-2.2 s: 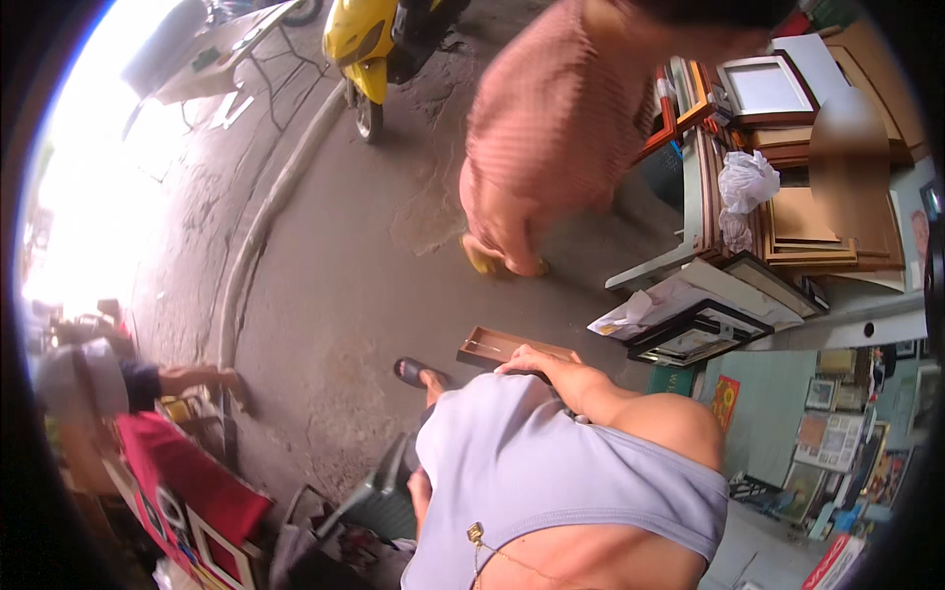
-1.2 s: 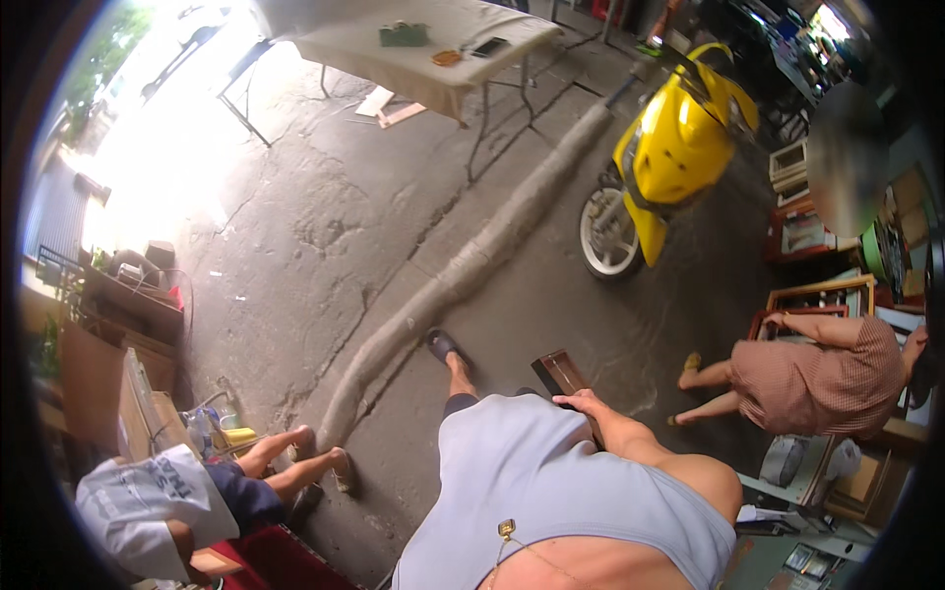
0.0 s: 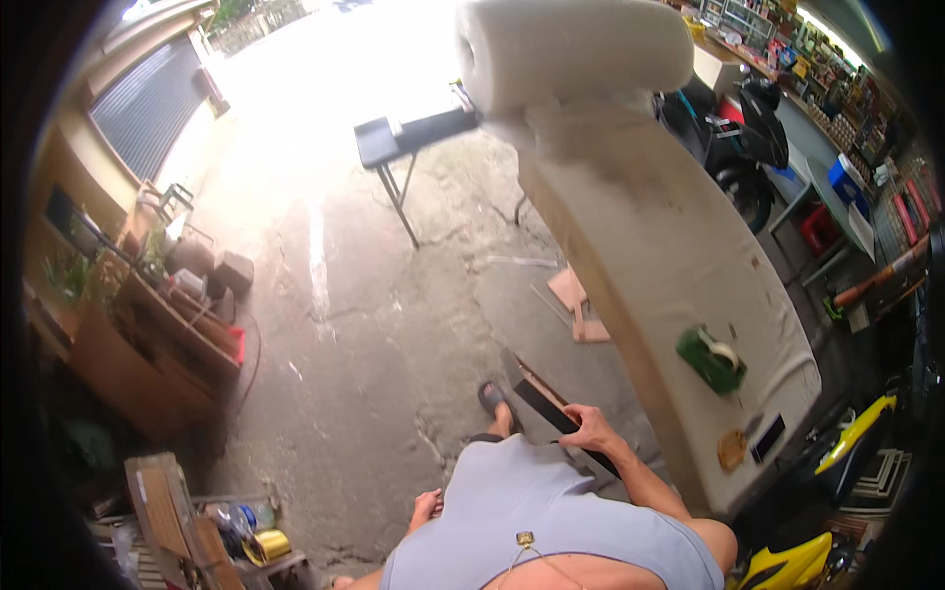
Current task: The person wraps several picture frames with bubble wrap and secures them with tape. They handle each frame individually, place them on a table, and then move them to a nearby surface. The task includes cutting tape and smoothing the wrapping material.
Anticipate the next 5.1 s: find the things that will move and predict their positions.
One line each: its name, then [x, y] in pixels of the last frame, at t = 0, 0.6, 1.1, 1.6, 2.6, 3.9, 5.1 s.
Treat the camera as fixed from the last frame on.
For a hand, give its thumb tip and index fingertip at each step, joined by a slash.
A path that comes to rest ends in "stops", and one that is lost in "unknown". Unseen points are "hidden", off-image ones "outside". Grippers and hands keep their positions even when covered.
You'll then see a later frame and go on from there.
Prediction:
wooden picture frame with hanging string: [549, 409] [400, 119] [367, 71] [383, 90] [388, 95] stops
bubble wrap sheet on a large roll: [576, 96] [576, 96] [576, 96] [576, 96] [576, 96] [576, 96] [581, 122]
left hand: [437, 487]/[439, 496] [352, 173]/[361, 181] [339, 113]/[342, 119] [362, 119]/[364, 123] [368, 127]/[363, 134] [416, 122]/[410, 112] [524, 165]/[523, 170]
right hand: [560, 440]/[564, 417] [412, 186]/[415, 161] [377, 110]/[375, 96] [391, 122]/[388, 112] [398, 127]/[393, 118] [480, 174]/[493, 173] [717, 155]/[715, 158]

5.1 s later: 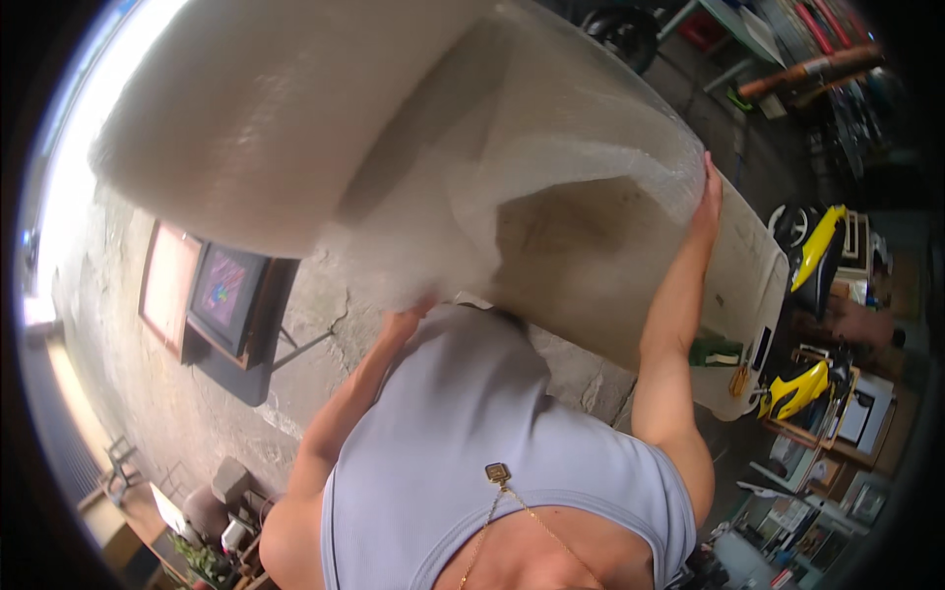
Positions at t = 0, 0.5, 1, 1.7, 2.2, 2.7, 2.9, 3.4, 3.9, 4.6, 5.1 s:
bubble wrap sheet on a large roll: [472, 170] [620, 215] [589, 206] [630, 230] [614, 232] [606, 261] [266, 82] stops
yellow snack bag: [186, 179] [186, 179] [186, 179] [186, 179] [186, 179] [186, 179] [186, 179] [186, 179] [186, 179] [186, 179] [216, 148]
left hand: [430, 300]/[427, 296] [602, 314]/[610, 303] [530, 376]/[538, 355] [589, 335]/[553, 284] [576, 328]/[557, 309] [584, 395]/[583, 388] [584, 376]/[576, 379] [530, 394]/[519, 389] [455, 416]/[451, 418] [341, 451]/[345, 451] [364, 436]/[368, 436]
right hand: [712, 158]/[700, 148] [798, 157]/[798, 159] [641, 249]/[668, 225] [693, 272]/[690, 273] [683, 269]/[682, 270] [680, 275]/[679, 273] [654, 306]/[656, 298] [606, 404]/[611, 399] [535, 366]/[538, 358] [183, 217]/[184, 206] [209, 173]/[213, 169]

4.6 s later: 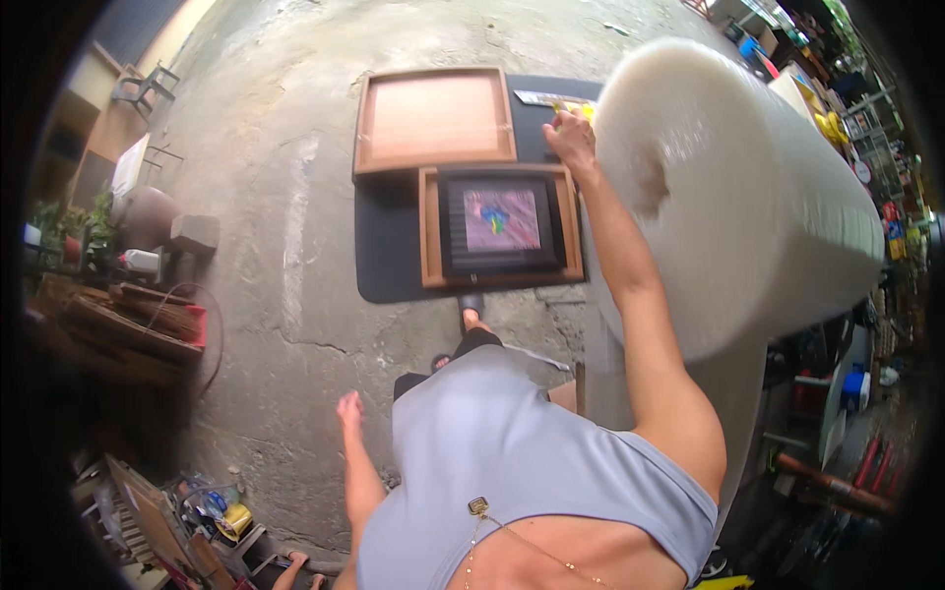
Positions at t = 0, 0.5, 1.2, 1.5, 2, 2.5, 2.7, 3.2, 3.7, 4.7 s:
yellow snack bag: [585, 112] [591, 123] [310, 174] [180, 388] [205, 481] [182, 515] [177, 521] [183, 469] [263, 451] [126, 392]
left hand: [356, 394]/[356, 395] [397, 413]/[398, 416] [350, 219]/[269, 149] [228, 358]/[173, 345] [173, 528]/[134, 519] [176, 523]/[153, 527] [176, 540]/[154, 536] [186, 425]/[177, 426] [247, 423]/[239, 418] [182, 370]/[131, 304]
right hand: [548, 132]/[555, 127] [559, 120]/[561, 120] [352, 162]/[349, 148] [199, 388]/[186, 378] outside [169, 571]/[170, 557] [153, 557]/[154, 551] [191, 409]/[185, 407] [288, 377]/[292, 372] [208, 432]/[158, 420]

